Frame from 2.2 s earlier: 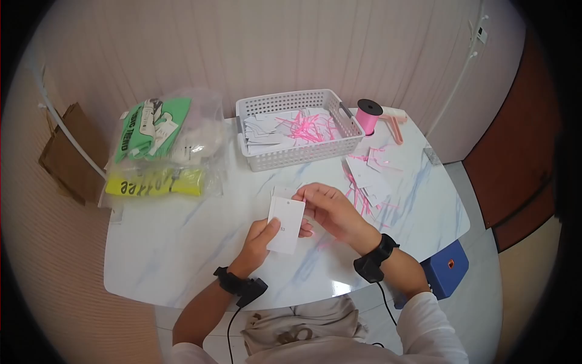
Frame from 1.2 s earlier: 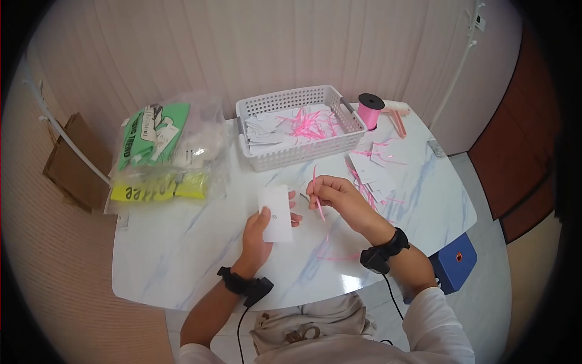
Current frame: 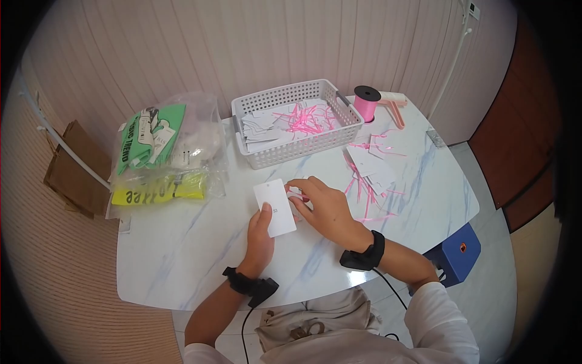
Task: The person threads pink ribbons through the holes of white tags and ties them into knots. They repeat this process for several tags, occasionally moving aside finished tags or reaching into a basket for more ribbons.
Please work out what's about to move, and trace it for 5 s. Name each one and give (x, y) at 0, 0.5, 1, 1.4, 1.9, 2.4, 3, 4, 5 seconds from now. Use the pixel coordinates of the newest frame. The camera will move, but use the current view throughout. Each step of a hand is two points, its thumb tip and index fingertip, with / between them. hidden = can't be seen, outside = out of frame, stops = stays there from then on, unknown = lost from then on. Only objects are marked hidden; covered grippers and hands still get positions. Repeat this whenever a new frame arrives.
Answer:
white paper tags: (275, 207) (279, 210) (278, 209) (278, 210) (279, 210) (291, 216) (293, 216) (286, 215) (304, 227)
pink ribbon piece: (296, 196) (295, 193) (302, 194) (302, 193) (299, 190) (304, 199) (301, 197) (290, 196) (311, 200)
left hand: (265, 202)/(282, 192) (269, 205)/(286, 194) (270, 203)/(288, 194) (270, 203)/(288, 194) (269, 202)/(288, 193) (286, 212)/(295, 202) (289, 214)/(297, 205) (282, 210)/(288, 197) (300, 221)/(309, 213)
right hand: (295, 199)/(293, 182) (301, 189)/(297, 195) (297, 198)/(296, 189) (298, 195)/(299, 189) (303, 194)/(307, 191) (303, 203)/(308, 200) (301, 202)/(305, 199) (298, 203)/(299, 195) (315, 176)/(311, 182)

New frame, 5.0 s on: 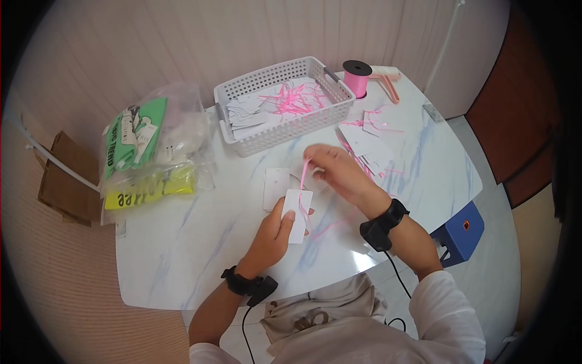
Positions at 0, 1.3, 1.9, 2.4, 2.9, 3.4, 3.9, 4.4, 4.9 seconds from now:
white paper tags: (296, 216) (282, 209) (284, 209) (287, 216) (291, 220) (289, 226) (293, 210) stops
pink ribbon piece: (302, 187) (281, 211) (269, 179) (295, 170) (286, 191) (283, 201) (297, 193) (303, 195) (298, 204)
left hand: (291, 210)/(302, 200) (275, 200)/(283, 186) (278, 204)/(278, 182) (283, 211)/(287, 193) (281, 204)/(281, 183) (253, 194)/(264, 203) (269, 202)/(273, 220) (296, 213)/(292, 187) (294, 218)/(292, 192)
right hand: (305, 160)/(300, 166) (290, 202)/(287, 200) (296, 173)/(290, 177) (293, 190)/(291, 185) (293, 182)/(289, 191) (292, 192)/(290, 200) (305, 186)/(302, 184) (294, 198)/(288, 188) (298, 186)/(293, 173)

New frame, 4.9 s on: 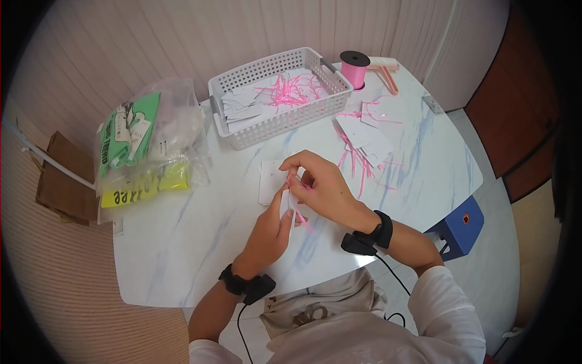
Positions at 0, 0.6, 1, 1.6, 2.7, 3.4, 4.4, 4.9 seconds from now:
white paper tags: (290, 206) (289, 219) (286, 220) (280, 222) (281, 213) (302, 248) (316, 236) (304, 234)
pink ribbon piece: (294, 198) (297, 196) (281, 205) (279, 202) (280, 208) (297, 236) (304, 218) (293, 221)
left hand: (290, 213)/(288, 186) (270, 194)/(278, 193) (271, 199)/(275, 196) (270, 197)/(275, 196) (263, 185)/(271, 187) (275, 219)/(289, 217) (305, 200)/(308, 199) (290, 189)/(292, 189)
right hand: (294, 180)/(288, 167) (284, 195)/(281, 191) (286, 198)/(285, 194) (283, 196)/(279, 192) (297, 223)/(294, 219) (322, 253)/(320, 247) (317, 223)/(318, 217) (309, 235)/(305, 231)

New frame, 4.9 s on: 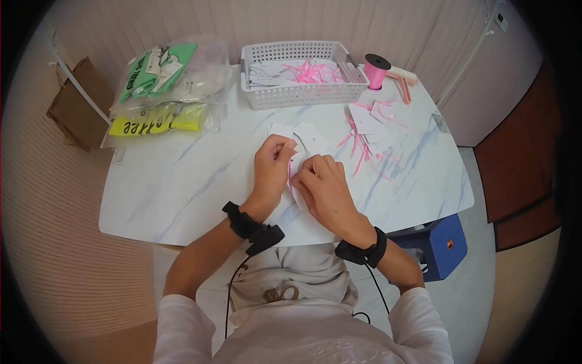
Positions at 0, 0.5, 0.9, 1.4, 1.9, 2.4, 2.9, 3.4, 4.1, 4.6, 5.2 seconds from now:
white paper tags: (297, 187) (349, 124) (359, 125) (370, 126) stops
pink ribbon piece: (290, 173) (339, 123) (350, 117) (361, 111) stops
white paper tag: (282, 130) (282, 130) (282, 130) (277, 145) (282, 125) (282, 135) (292, 154) (291, 157) stops
white paper tag: (312, 139) (312, 139) (312, 139) (314, 141) (318, 117) (292, 142) (295, 164) (295, 169) stops
left hand: (295, 144)/(296, 146) (266, 118)/(276, 125) (283, 145)/(260, 146) (269, 147)/(257, 150) (276, 132)/(274, 141) (285, 145)/(285, 149) (287, 145)/(286, 152) stops
right hand: (301, 189)/(299, 182) (357, 133)/(353, 119) (348, 128)/(354, 114) (318, 139)/(332, 144) (325, 116)/(325, 127) (298, 140)/(303, 142) (299, 143)/(299, 149) (298, 144)/(300, 153) stops

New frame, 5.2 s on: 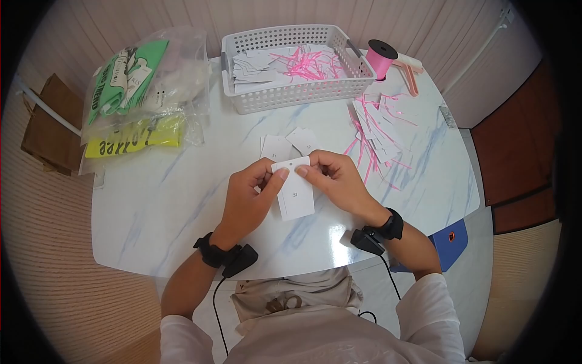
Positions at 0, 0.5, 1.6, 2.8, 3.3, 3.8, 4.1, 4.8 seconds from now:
white paper tag: (292, 189) (293, 193) (290, 187) (266, 162) (237, 151) (244, 161) (235, 155) (262, 168)
white paper tag: (295, 188) (296, 192) (292, 187) (267, 162) (239, 151) (245, 161) (236, 155) (263, 168)
pink ribbon piece: hidden hidden hidden (276, 17) (306, 96) (282, 169) (281, 159) (304, 169)
left hand: (284, 173)/(285, 179) (288, 177)/(282, 184) (285, 171)/(290, 172) (257, 156)/(282, 165) (216, 138)/(250, 124) (224, 150)/(260, 132) (218, 148)/(251, 123) (243, 154)/(273, 136)
right hand: (299, 169)/(304, 177) (305, 164)/(305, 166) (308, 164)/(308, 165) (276, 19)/(276, 25) (299, 89)/(294, 90) (293, 158)/(273, 160) (324, 181)/(301, 182) (320, 134)/(310, 107)

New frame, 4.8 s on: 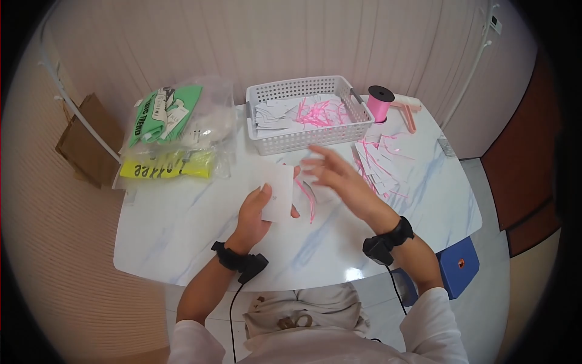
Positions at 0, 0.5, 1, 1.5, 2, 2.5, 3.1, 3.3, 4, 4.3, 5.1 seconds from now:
white paper tag: (276, 193) (275, 188) (286, 194) (288, 197) (292, 199) (297, 202) (292, 202) (296, 205) (300, 210) stops
white paper tag: (277, 193) (275, 188) (286, 194) (288, 197) (293, 199) (297, 202) (293, 202) (296, 205) (301, 210) stops
pink ribbon piece: (308, 195) (299, 180) (310, 184) (311, 183) (313, 186) (316, 189) (315, 189) (312, 189) (308, 193) (307, 193) (309, 184)
left hand: (263, 181)/(286, 170) (265, 176)/(286, 167) (278, 182)/(298, 174) (280, 185)/(300, 178) (287, 191)/(303, 193) (293, 196)/(307, 200) (289, 193)/(298, 182) (295, 198)/(304, 188) (297, 200)/(309, 193) (296, 200)/(308, 193) (294, 195)/(309, 192)
right hand: (320, 167)/(314, 148) (308, 184)/(299, 189) (305, 194)/(308, 162) (310, 186)/(311, 180) (311, 187)/(315, 184) (309, 186)/(313, 184) (308, 188)/(311, 185) (307, 189)/(312, 186) (337, 154)/(334, 161) (353, 144)/(348, 149) (322, 167)/(317, 175)

